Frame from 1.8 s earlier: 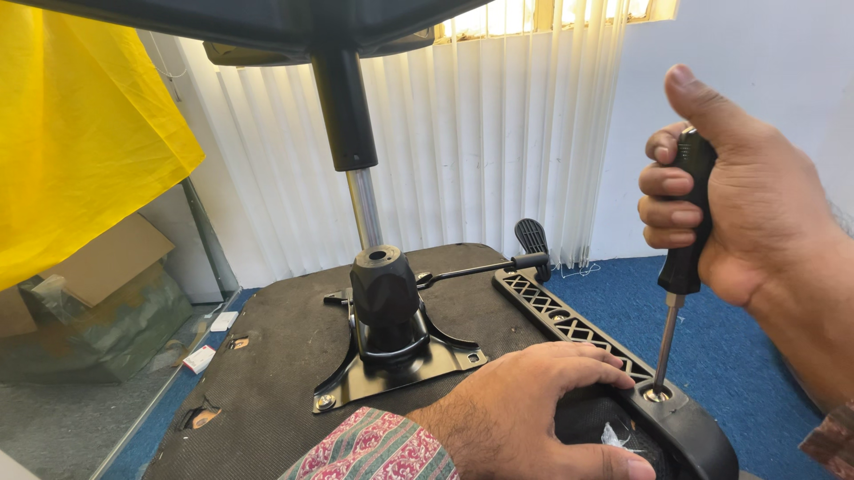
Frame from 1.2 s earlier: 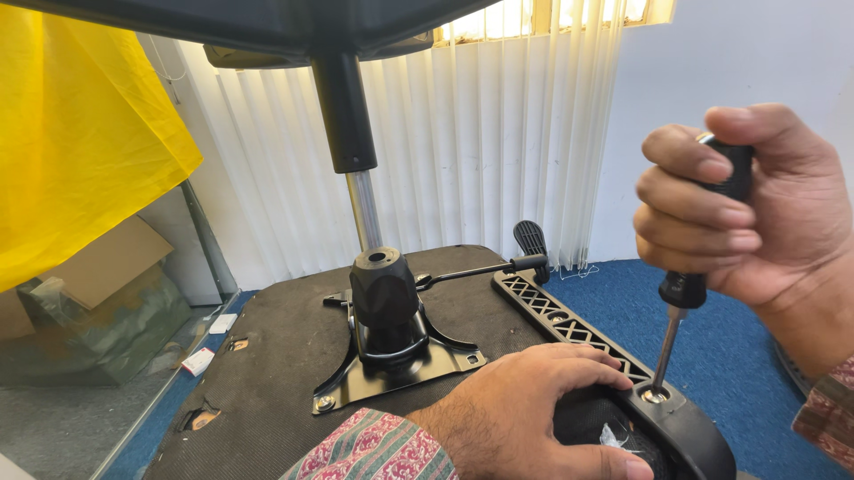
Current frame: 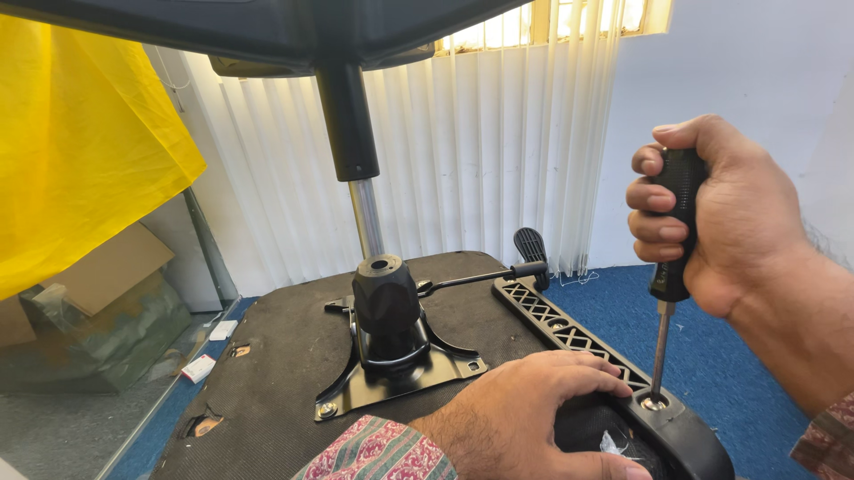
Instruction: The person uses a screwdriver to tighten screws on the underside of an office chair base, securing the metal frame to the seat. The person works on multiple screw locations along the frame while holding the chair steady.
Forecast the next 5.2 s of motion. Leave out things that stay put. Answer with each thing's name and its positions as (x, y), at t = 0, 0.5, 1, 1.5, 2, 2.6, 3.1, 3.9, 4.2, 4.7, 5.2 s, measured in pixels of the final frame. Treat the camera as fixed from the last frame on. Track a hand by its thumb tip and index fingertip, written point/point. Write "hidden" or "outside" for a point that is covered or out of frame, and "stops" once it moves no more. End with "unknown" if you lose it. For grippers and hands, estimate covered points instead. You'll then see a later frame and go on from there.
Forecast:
black-handled screwdriver: (673, 267) (681, 292) (669, 274) (660, 264) (660, 282) (661, 262) (661, 261) (650, 255) (671, 257) (660, 264) (673, 270)
left hand: (645, 479)/(621, 398) (635, 476)/(622, 401) (634, 474)/(623, 400) (639, 476)/(619, 401) outside/(621, 400) (648, 479)/(620, 399) outside/(621, 399) (647, 477)/(608, 384) (647, 477)/(608, 384) outside/(616, 392) outside/(617, 392)
right hand: (671, 134)/(664, 170) (709, 131)/(726, 194) (682, 134)/(668, 193) (646, 119)/(625, 161) (647, 137)/(669, 187) (646, 111)/(626, 152) (664, 108)/(636, 152) (684, 124)/(615, 165) (731, 105)/(646, 175) (667, 124)/(647, 207) (698, 127)/(685, 227)

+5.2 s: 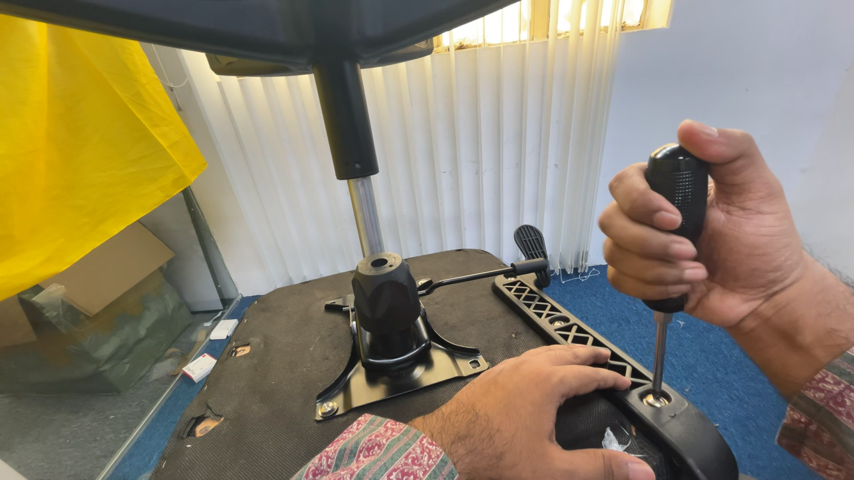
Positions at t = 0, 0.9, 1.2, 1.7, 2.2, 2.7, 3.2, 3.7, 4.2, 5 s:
black-handled screwdriver: (671, 267) (684, 254) (681, 271) (673, 278) (680, 255) (648, 260) (655, 268) (657, 269) (672, 252) (671, 286)
right hand: (696, 123)/(684, 223) (696, 79)/(683, 157) (685, 99)/(719, 180) (678, 138)/(686, 193) (719, 84)/(669, 200) (643, 113)/(606, 179) (617, 132)/(634, 186) (622, 131)/(629, 187) (684, 95)/(654, 158) (684, 131)/(684, 214)

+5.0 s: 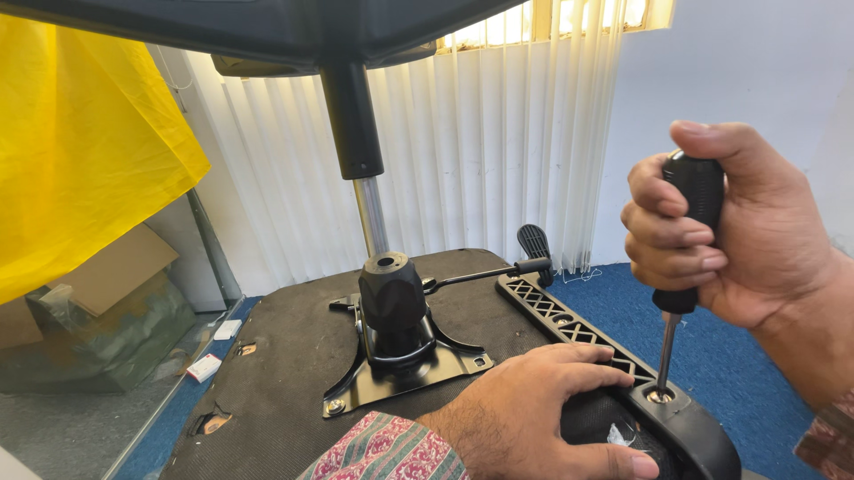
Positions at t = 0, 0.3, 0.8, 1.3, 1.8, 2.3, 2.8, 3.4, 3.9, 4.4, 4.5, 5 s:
black-handled screwdriver: (678, 283) (685, 278) (671, 250) (675, 256) (627, 201) (572, 189) (567, 198) (564, 202) (565, 201) (576, 196) (582, 196) (571, 200)
left hand: (652, 473)/(615, 385) (653, 473)/(614, 384) (650, 469)/(612, 378) (653, 473)/(611, 376) (634, 432)/(595, 351) (626, 429)/(590, 348) (604, 418)/(583, 343) (602, 411)/(584, 344) (599, 417)/(584, 344) (593, 418)/(592, 343) (596, 420)/(593, 342) (596, 424)/(588, 349)
right hand: (691, 128)/(690, 211) (710, 120)/(703, 208) (696, 94)/(650, 150) (638, 191)/(641, 212) (595, 156)/(603, 193) (573, 134)/(561, 184) (571, 150)/(559, 192) (558, 149)/(551, 192) (565, 153)/(556, 193) (597, 146)/(593, 214) (613, 147)/(604, 215) (626, 128)/(594, 219)

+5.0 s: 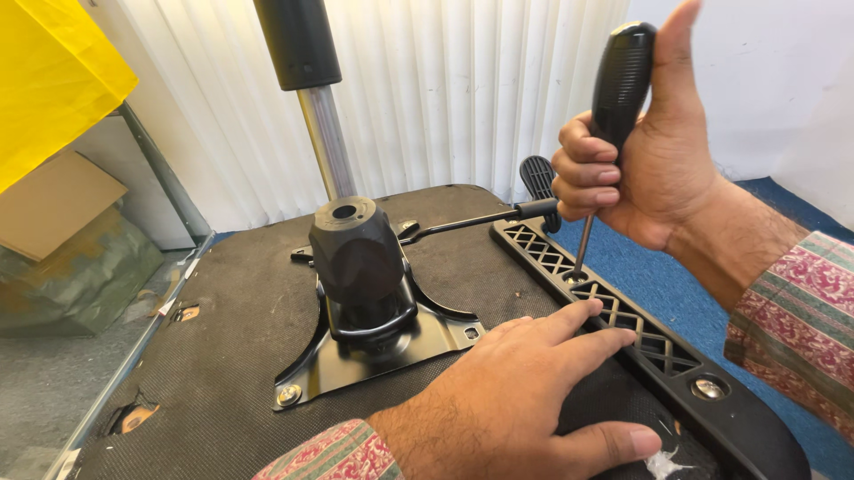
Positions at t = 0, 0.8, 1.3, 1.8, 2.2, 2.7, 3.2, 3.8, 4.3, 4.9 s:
black-handled screwdriver: (607, 140) (614, 166) (595, 162) (584, 158) (613, 157) stops
left hand: (643, 454)/(619, 336) (651, 460)/(624, 344) (652, 460)/(620, 349) (653, 461)/(621, 350) (650, 458)/(617, 351) (653, 467)/(618, 354) stops
right hand: (704, 26)/(634, 166) (633, 5)/(626, 98) (626, 1)/(571, 75) (579, 70)/(567, 80) (646, 56)/(610, 41) (610, 93)/(620, 31) (587, 100)/(611, 38) (594, 78)/(603, 40) (630, 68)/(604, 36) (632, 68)/(616, 32)

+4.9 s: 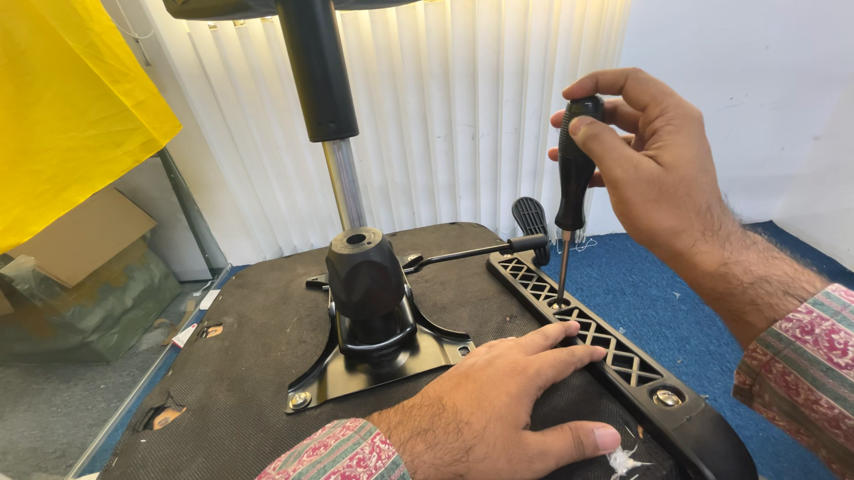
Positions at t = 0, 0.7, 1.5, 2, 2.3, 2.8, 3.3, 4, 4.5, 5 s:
right hand: (583, 125)/(572, 98) (555, 144)/(563, 112) (567, 146)/(573, 104) (555, 157)/(567, 100) (568, 148)/(564, 92) (575, 141)/(579, 75) (575, 151)/(587, 95) (575, 146)/(574, 96) (568, 151)/(566, 95) (558, 157)/(568, 93)

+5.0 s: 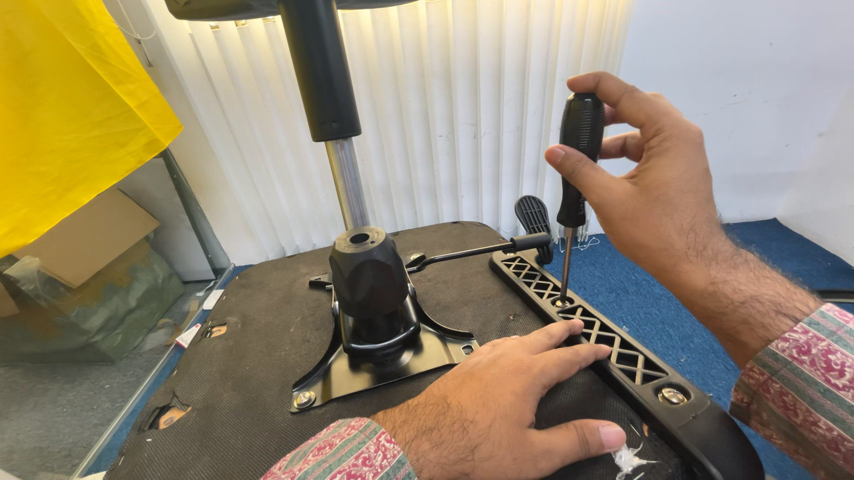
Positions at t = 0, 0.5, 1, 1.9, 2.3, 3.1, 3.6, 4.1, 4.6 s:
black-handled screwdriver: (574, 191) (575, 194) (580, 191) (578, 188) (589, 190) stops
right hand: (559, 156)/(570, 91) (560, 155)/(579, 91) (563, 149)/(583, 81) (580, 138)/(586, 68) (571, 154)/(598, 87) (584, 130)/(597, 82) (584, 128)/(595, 88) (595, 127)/(626, 87) (581, 137)/(607, 84)

